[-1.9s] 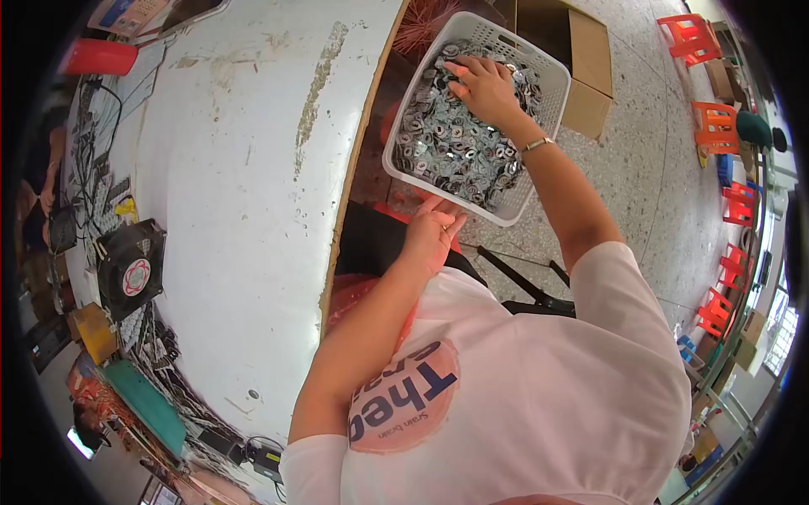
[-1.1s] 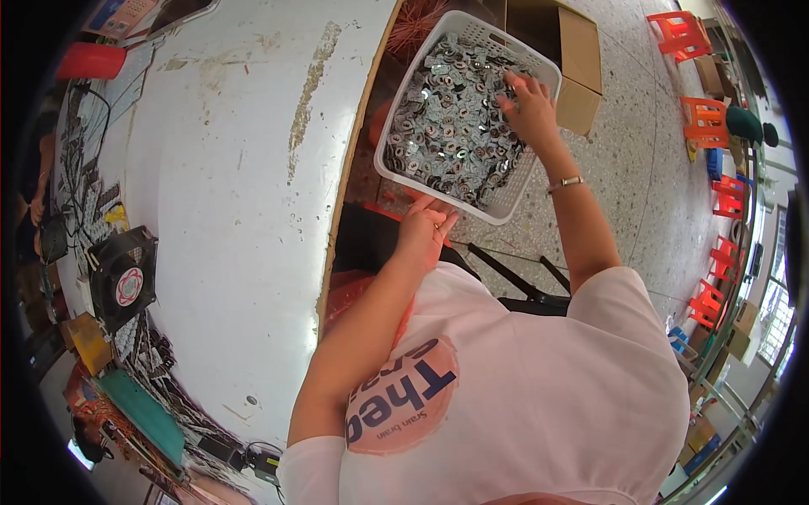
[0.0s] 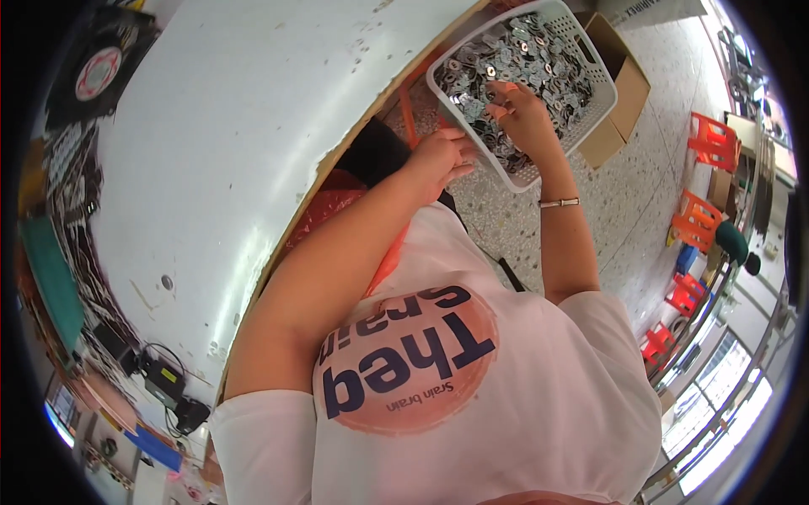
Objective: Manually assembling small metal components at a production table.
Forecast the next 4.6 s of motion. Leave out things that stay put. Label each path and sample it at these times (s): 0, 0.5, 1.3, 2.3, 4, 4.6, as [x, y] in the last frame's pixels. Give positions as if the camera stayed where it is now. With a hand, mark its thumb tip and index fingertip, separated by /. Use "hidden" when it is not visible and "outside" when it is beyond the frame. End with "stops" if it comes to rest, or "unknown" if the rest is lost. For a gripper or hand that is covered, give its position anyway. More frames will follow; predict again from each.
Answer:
red bubble wrap sheet: [331, 217] [331, 217] [331, 217] [331, 217] [248, 208] [201, 314]
left hand: [462, 167]/[477, 137] [419, 146]/[421, 109] [407, 209]/[430, 164] [502, 344]/[533, 337] [159, 413]/[114, 379] unknown
right hand: [495, 109]/[491, 84] [496, 72]/[494, 54] [541, 80]/[555, 64] [354, 322]/[313, 318] [651, 57]/[649, 26] unknown

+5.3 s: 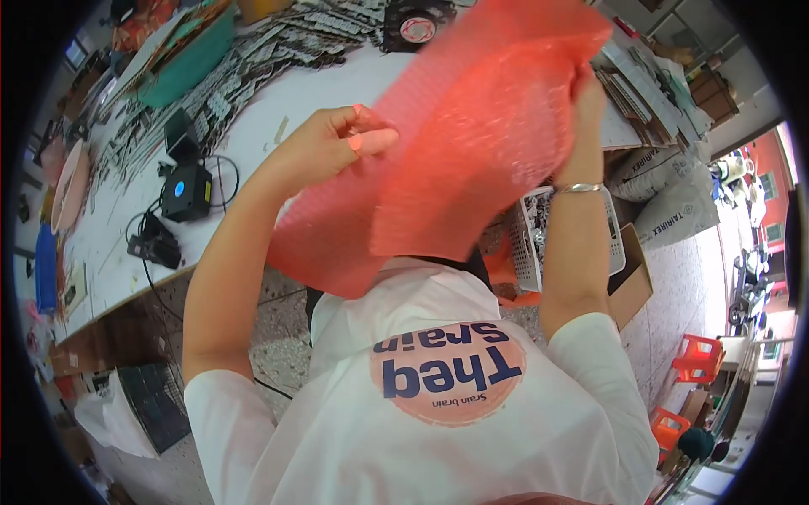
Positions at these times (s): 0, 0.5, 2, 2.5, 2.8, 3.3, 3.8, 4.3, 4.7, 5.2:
red bubble wrap sheet: [455, 151] [505, 164] [404, 171] [372, 170] [384, 178] [402, 160] [414, 159] [406, 165] [408, 162] [423, 157]
left hand: [392, 154]/[386, 140] [425, 228]/[423, 210] [261, 173]/[254, 149] [477, 166]/[479, 154] [477, 181]/[476, 168] [373, 141]/[364, 113] [363, 157]/[349, 110] [324, 149]/[317, 105] [296, 125]/[303, 104] [288, 125]/[295, 107]
right hand: [570, 59]/[562, 47] [596, 112]/[599, 98] [532, 111]/[535, 92] [545, 102]/[551, 86] [427, 90]/[411, 82] [457, 130]/[445, 101] [528, 116]/[524, 106] [523, 134]/[522, 123] [528, 121]/[529, 105] [564, 128]/[559, 119]

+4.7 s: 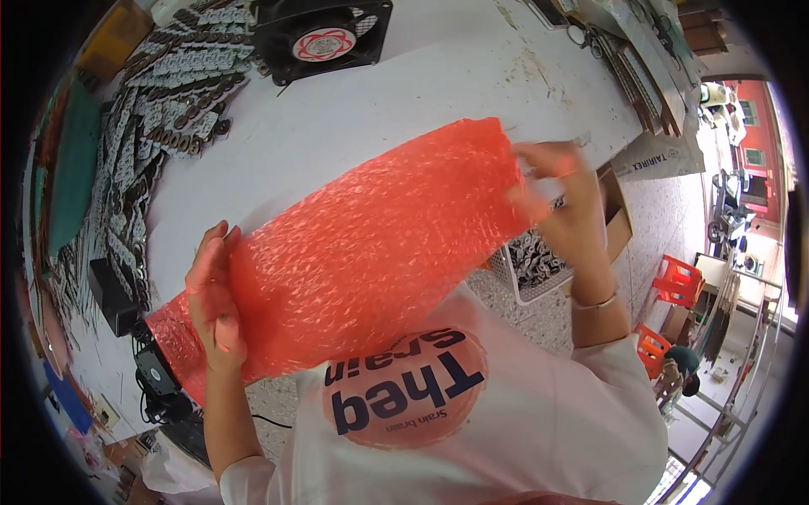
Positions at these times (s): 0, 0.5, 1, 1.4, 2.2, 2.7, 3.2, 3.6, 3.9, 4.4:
red bubble wrap sheet: [360, 252] [376, 234] [352, 233] [357, 226] [362, 259] [362, 259] [381, 337] [373, 355] [348, 337] [290, 290]
small round metal piece: hidden hidden hidden hidden hidden hidden [222, 318] [222, 318] [237, 315] [158, 288]
black square cooling fan: [322, 37] [322, 37] [322, 37] [322, 37] [344, 32] [324, 30] stops
left hand: [223, 331]/[206, 237] [213, 321]/[199, 236] [499, 315]/[575, 285] [455, 210]/[478, 188] [369, 167]/[360, 134] [220, 123]/[194, 100] [344, 422]/[330, 372] [286, 409]/[274, 386] [247, 324]/[236, 306] [163, 277]/[149, 265]
right hand: [516, 181]/[521, 155] [560, 152]/[556, 139] [556, 160]/[537, 136] [633, 53]/[639, 26] [397, 5]/outside [383, 51]/[374, 6] [432, 350]/[395, 345] [459, 325]/[405, 337] [399, 335]/[362, 325] [323, 307]/[282, 318]

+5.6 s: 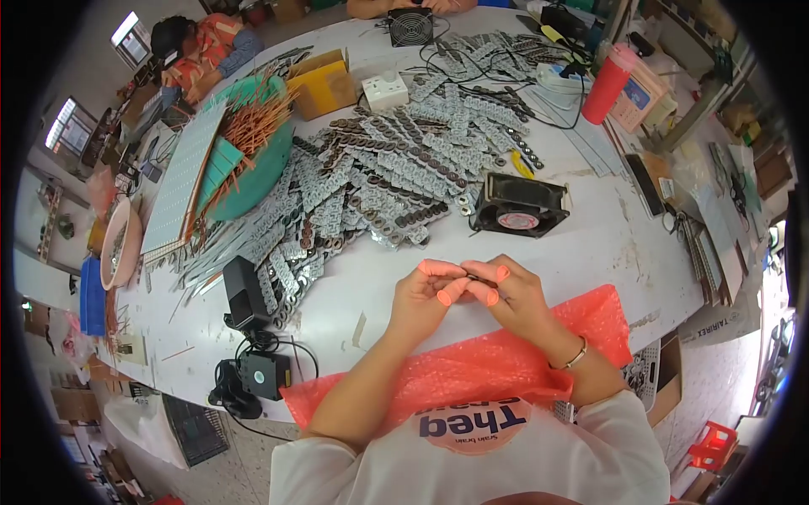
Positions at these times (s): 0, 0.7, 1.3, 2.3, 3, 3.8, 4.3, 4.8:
strip of linked metal components: hidden [406, 218] [454, 259] [457, 296] [458, 285] [456, 306] [458, 291] [465, 290]
left hand: [461, 284]/[459, 268] [420, 236]/[406, 210] [438, 283]/[427, 245] [462, 303]/[456, 297] [453, 301]/[456, 278] [458, 309]/[453, 304] [463, 297]/[454, 294] [462, 297]/[465, 283]
right hand: [475, 285]/[470, 263] [476, 285]/[475, 270] [496, 260]/[492, 250] [486, 284]/[482, 278] [491, 272]/[487, 267] [486, 296]/[484, 291] [477, 295]/[488, 289] [486, 285]/[496, 292]

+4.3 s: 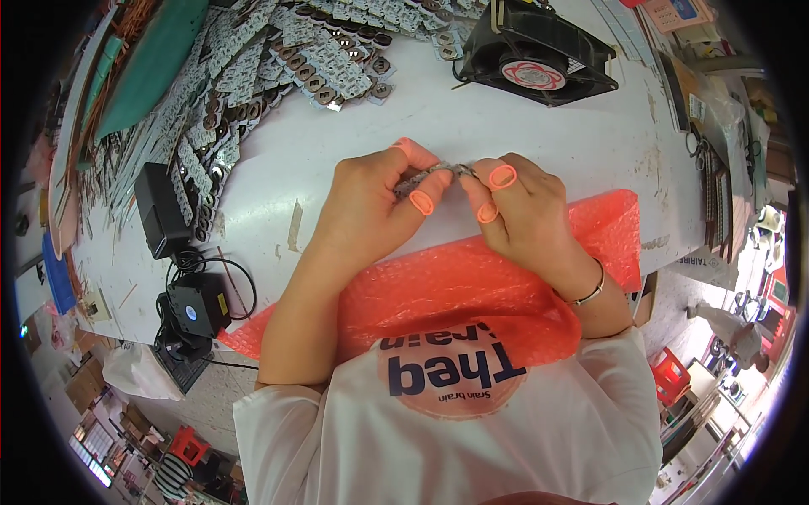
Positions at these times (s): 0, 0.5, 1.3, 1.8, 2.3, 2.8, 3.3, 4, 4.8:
strip of linked metal components: [434, 174] [445, 174] [458, 162] [438, 198] [427, 185] [442, 169] [443, 162] [438, 176] [440, 191]
left hand: [441, 184]/[428, 178] [440, 184]/[445, 164] [442, 170]/[450, 149] [450, 205]/[448, 185] [455, 194]/[451, 175] [449, 177]/[443, 155] [438, 168]/[444, 146] [451, 181]/[451, 159] [451, 191]/[449, 170]
right hand: [463, 183]/[480, 176] [478, 170]/[491, 180] [489, 158]/[492, 173] [488, 192]/[483, 189] [497, 163]/[498, 180] [488, 162]/[494, 182] [485, 157]/[489, 175] [494, 172]/[492, 184] [494, 179]/[488, 197]

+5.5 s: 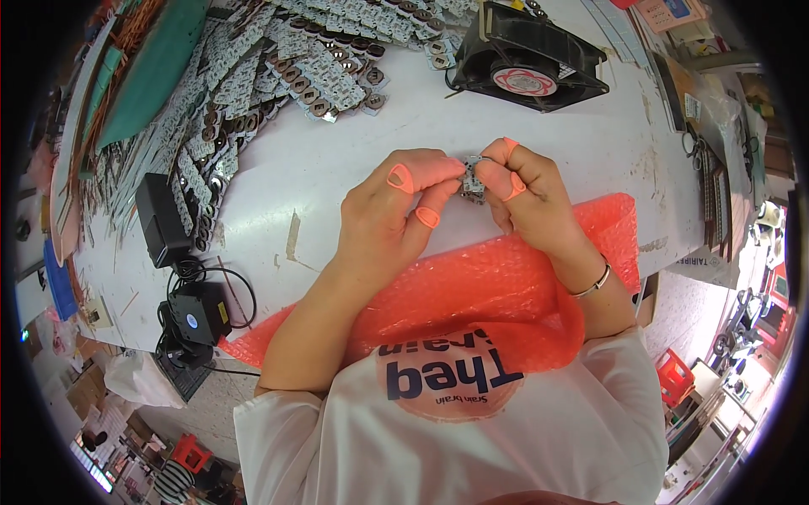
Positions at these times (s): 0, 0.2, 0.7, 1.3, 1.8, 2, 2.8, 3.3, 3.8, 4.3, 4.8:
strip of linked metal components: [460, 177] [437, 174] [439, 167] [444, 169] [446, 187] [444, 175] [457, 180] [451, 169] [454, 177] [460, 176] [453, 162]
left hand: [447, 184]/[450, 167] [439, 184]/[438, 159] [434, 171]/[439, 150] [442, 177]/[446, 156] [450, 188]/[443, 167] [451, 187]/[447, 163] [456, 187]/[455, 170] [441, 175]/[438, 153] [451, 180]/[443, 160] [458, 189]/[451, 165] [443, 172]/[435, 155]
right hand: [480, 166]/[483, 183] [482, 162]/[484, 180] [480, 168]/[477, 167] [507, 158]/[501, 154] [490, 182]/[484, 194] [499, 158]/[497, 175] [493, 159]/[493, 178] [487, 179]/[485, 181] [482, 183]/[480, 183] [497, 157]/[494, 177] [484, 157]/[485, 179]

